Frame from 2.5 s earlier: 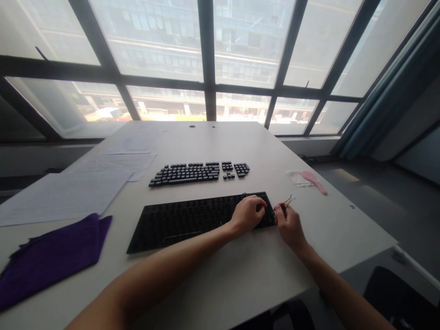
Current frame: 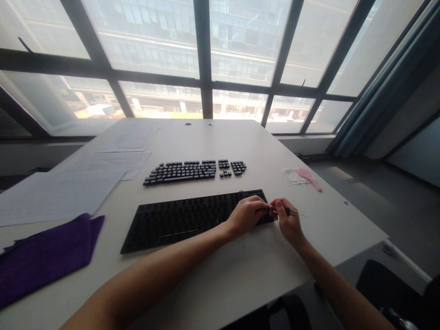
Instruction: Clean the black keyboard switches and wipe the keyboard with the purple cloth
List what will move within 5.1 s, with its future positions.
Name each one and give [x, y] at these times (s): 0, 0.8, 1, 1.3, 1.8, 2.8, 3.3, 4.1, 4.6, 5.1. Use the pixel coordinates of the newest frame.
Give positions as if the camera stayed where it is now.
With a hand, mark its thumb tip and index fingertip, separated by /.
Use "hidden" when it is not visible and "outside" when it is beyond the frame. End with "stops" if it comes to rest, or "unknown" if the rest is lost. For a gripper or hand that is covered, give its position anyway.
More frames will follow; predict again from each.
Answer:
wire keycap puller: [287, 212] [290, 213] [291, 212] [292, 213] [291, 205] [268, 192] [277, 209] [276, 204] [280, 198] [282, 199]
black keycap: [269, 210] [246, 177] [246, 175] hidden hidden hidden hidden hidden hidden hidden
left hand: [268, 212]/[272, 209] [246, 177]/[248, 176] [246, 176]/[248, 176] [245, 173]/[246, 173] [259, 196]/[261, 197] [260, 210]/[263, 211] [260, 210]/[263, 210] [276, 225]/[270, 208] [276, 218]/[273, 210] [270, 214]/[272, 203]
right hand: [278, 202]/[272, 207] [282, 201]/[273, 206] [283, 202]/[274, 207] [283, 202]/[274, 208] [280, 200]/[281, 203] [264, 201]/[269, 206] [269, 212]/[272, 216] [268, 206]/[273, 212] [272, 199]/[273, 206] [273, 200]/[273, 201]

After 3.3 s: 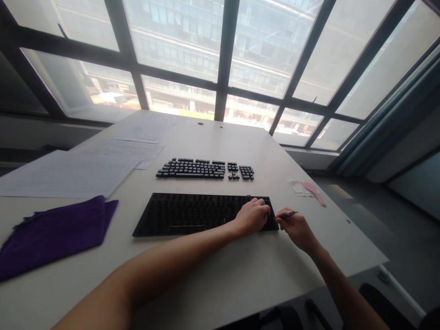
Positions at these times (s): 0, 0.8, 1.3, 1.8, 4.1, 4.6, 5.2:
wire keycap puller: [285, 216] [284, 211] [287, 206] [289, 208] [301, 206] stops
black keycap: hidden [275, 220] [272, 216] [272, 213] [247, 186] [258, 179] [256, 174]
left hand: [267, 216]/[270, 216] [281, 233]/[276, 216] [283, 226]/[279, 217] [276, 221]/[280, 210] [247, 189]/[249, 190] [260, 181]/[258, 180] [260, 176]/[258, 173]
right hand: [277, 218]/[278, 223] [276, 213]/[279, 220] [281, 206]/[280, 213] [282, 207]/[281, 208] [293, 202]/[291, 205] stops

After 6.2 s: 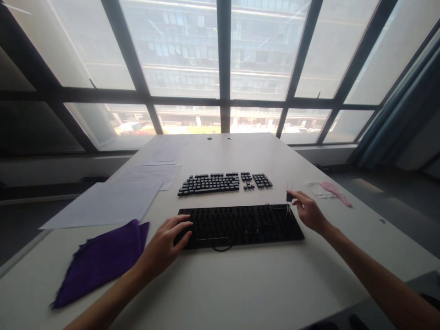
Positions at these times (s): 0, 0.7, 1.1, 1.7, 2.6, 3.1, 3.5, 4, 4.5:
wire keycap puller: [290, 196] [314, 195] [324, 195] stops
purple cloth: [103, 257] [103, 257] [103, 257] [100, 262] [138, 252] [130, 258] [126, 257] [184, 244] [192, 243]
left hand: [191, 233]/[194, 225] [173, 243]/[177, 236] [170, 252]/[177, 241] [126, 244]/[132, 232] [145, 241]/[141, 230] [92, 308]/[108, 287] [85, 283]/[98, 279] [166, 219]/[171, 218] [188, 257]/[190, 222]
right hand: [295, 202]/[285, 191] [321, 191]/[320, 192] [292, 194]/[293, 198] [286, 199]/[284, 199] [289, 197]/[284, 193] [130, 300]/[127, 297] [122, 276]/[120, 281] [193, 222]/[191, 217] [197, 224]/[189, 220]

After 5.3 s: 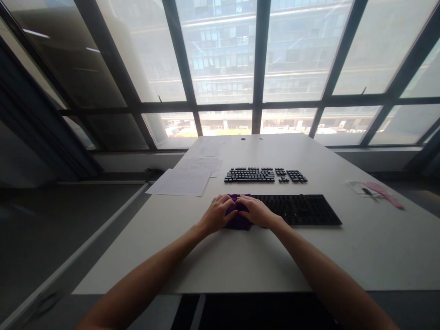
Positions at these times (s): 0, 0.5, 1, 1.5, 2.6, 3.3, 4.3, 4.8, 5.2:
left hand: [237, 212]/[237, 206] [237, 211]/[241, 207] [241, 202]/[239, 206] [242, 202]/[245, 198] [234, 210]/[239, 195] [230, 199]/[235, 195] unknown
right hand: [240, 213]/[234, 203] [240, 212]/[237, 205] [239, 213]/[237, 202] [242, 207]/[238, 196] [240, 207]/[237, 197] [251, 194]/[247, 190] [237, 224]/[239, 198] [238, 219]/[238, 199] [238, 218]/[239, 198]

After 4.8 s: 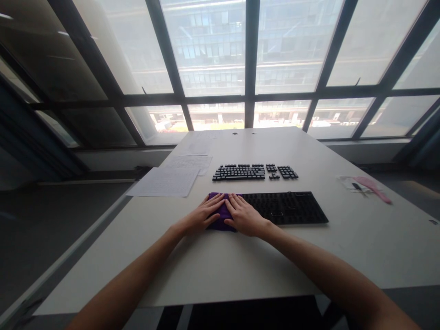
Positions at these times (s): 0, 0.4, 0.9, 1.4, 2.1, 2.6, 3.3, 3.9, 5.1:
purple cloth: [223, 212] [222, 211] [222, 211] [223, 211] [223, 208] [223, 213] [225, 215] [234, 204] [235, 203]
left hand: [220, 216]/[226, 200] [220, 221]/[225, 199] [220, 221]/[226, 199] [219, 224]/[227, 211] [220, 223]/[227, 203] [217, 214]/[224, 209] [215, 206]/[221, 201] [226, 220]/[233, 208] [226, 221]/[233, 209]
right hand: [224, 222]/[225, 200] [223, 221]/[225, 199] [223, 228]/[225, 199] [222, 226]/[223, 209] [223, 222]/[225, 204] [222, 220]/[228, 217] [239, 198]/[233, 197] [229, 210]/[232, 195] [227, 217]/[230, 195]

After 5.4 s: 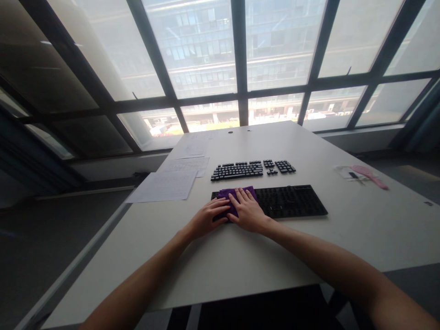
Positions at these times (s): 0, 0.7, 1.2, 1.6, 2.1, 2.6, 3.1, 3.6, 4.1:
left hand: [227, 219]/[233, 208] [226, 219]/[232, 208] [226, 219]/[232, 208] [226, 224]/[221, 191] [225, 227]/[220, 192] stops

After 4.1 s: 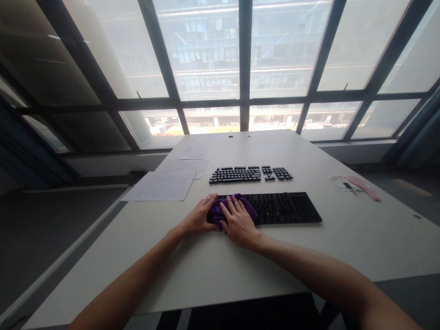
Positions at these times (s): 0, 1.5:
right hand: [221, 221]/[221, 203] [227, 210]/[224, 202]

